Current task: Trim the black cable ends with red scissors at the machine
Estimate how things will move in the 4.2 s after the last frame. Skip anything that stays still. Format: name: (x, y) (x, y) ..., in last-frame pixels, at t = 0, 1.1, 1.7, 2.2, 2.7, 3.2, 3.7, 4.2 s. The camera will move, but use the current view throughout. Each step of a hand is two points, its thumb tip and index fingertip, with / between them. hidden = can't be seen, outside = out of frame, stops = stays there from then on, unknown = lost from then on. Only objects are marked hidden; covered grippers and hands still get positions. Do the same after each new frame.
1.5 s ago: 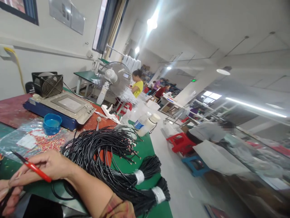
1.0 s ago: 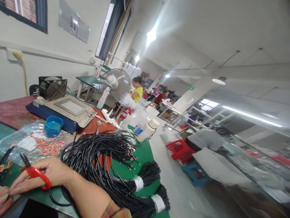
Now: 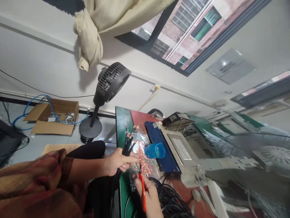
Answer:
red-handled scissors: (142, 183) (142, 183) (149, 185) (149, 186) (146, 187) (146, 184) stops
bunch of black cables: (123, 159) (125, 158) (126, 166) stops
left hand: (138, 160)/(136, 161) (141, 163)/(136, 162) (142, 176)/(139, 174) (143, 173)/(136, 175) (141, 178)/(136, 180) (141, 170)/(135, 174) stops
right hand: (135, 177)/(133, 182) (134, 177)/(136, 188) (147, 173)/(143, 184) (146, 173)/(142, 180) (143, 176)/(139, 186) (142, 172)/(139, 183) (142, 172)/(137, 182) (144, 172)/(137, 179)

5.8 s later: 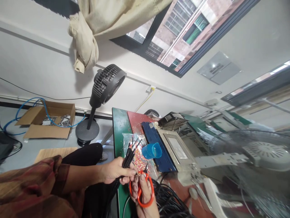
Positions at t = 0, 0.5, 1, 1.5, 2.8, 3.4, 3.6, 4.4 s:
red-handled scissors: (143, 186) (149, 187) (129, 187) (172, 163) (210, 154) (199, 155) stops
bunch of black cables: (123, 168) (121, 168) (120, 167) (117, 159) (117, 152) (119, 155) stops
single black cable: hidden (136, 184) (143, 181) (159, 181) (203, 180) (193, 181) stops
left hand: (138, 174)/(135, 175) (137, 164)/(133, 167) (135, 159)/(130, 163) (128, 151)/(128, 155) (128, 149)/(124, 156) (130, 157)/(124, 162) stops
right hand: (141, 174)/(136, 183) (141, 176)/(139, 178) (129, 186)/(130, 183) (164, 152)/(166, 157) (198, 144)/(202, 155) (190, 148)/(193, 156) stops

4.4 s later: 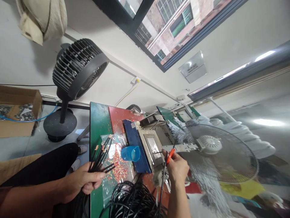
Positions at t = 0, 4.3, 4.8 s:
bunch of black cables: (92, 174) (83, 181) (87, 188)
left hand: (105, 174)/(100, 178) (103, 181)/(97, 182) (106, 191)/(100, 195)

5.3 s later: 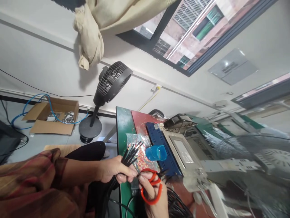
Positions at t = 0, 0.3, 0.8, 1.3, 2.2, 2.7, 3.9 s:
bunch of black cables: (120, 167) (123, 164) (127, 159) (129, 159) (133, 168) stops
left hand: (137, 175)/(133, 177) (142, 169)/(136, 169) (145, 159)/(139, 159) (147, 162)/(140, 160) (148, 175)/(143, 176) (149, 176)/(143, 179) (149, 174)/(143, 175)
right hand: (140, 176)/(141, 177) (146, 171)/(145, 174) (138, 178)/(136, 178) (141, 174)/(143, 187) (151, 176)/(147, 183) (151, 178)/(148, 185) (153, 174)/(147, 181)

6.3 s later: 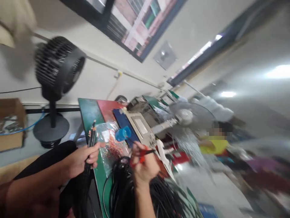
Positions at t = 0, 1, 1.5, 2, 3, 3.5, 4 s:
red-handled scissors: (142, 156) (134, 138) (154, 136) (157, 134) stops
single black cable: (136, 173) (133, 152) (153, 147) (157, 146) stops
left hand: (99, 143)/(102, 145) (97, 145)/(94, 154) (97, 148)/(93, 157) (99, 148)/(94, 160) stops
right hand: (136, 146)/(136, 143) (130, 134)/(130, 141) (147, 130)/(147, 133) (151, 127)/(151, 130) stops

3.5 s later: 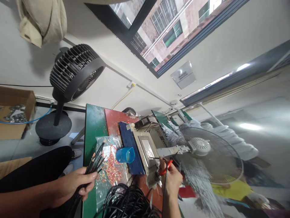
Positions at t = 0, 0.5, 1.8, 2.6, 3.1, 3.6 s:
red-handled scissors: (167, 167) (166, 165) (160, 175) (141, 169) hidden hidden
bunch of black cables: (87, 177) (87, 178) (80, 183) (75, 191) (81, 185) (86, 178)
single black cable: (165, 182) (163, 181) (158, 189) (128, 189) hidden hidden
left hand: (98, 173)/(90, 185) (98, 173)/(90, 184) (94, 180)/(87, 191) (92, 188)/(88, 192) (99, 186)/(95, 185) (106, 176)/(104, 173)
right hand: (161, 158)/(160, 160) (160, 158)/(159, 160) (153, 162)/(153, 170) (134, 162)/(134, 165) unknown

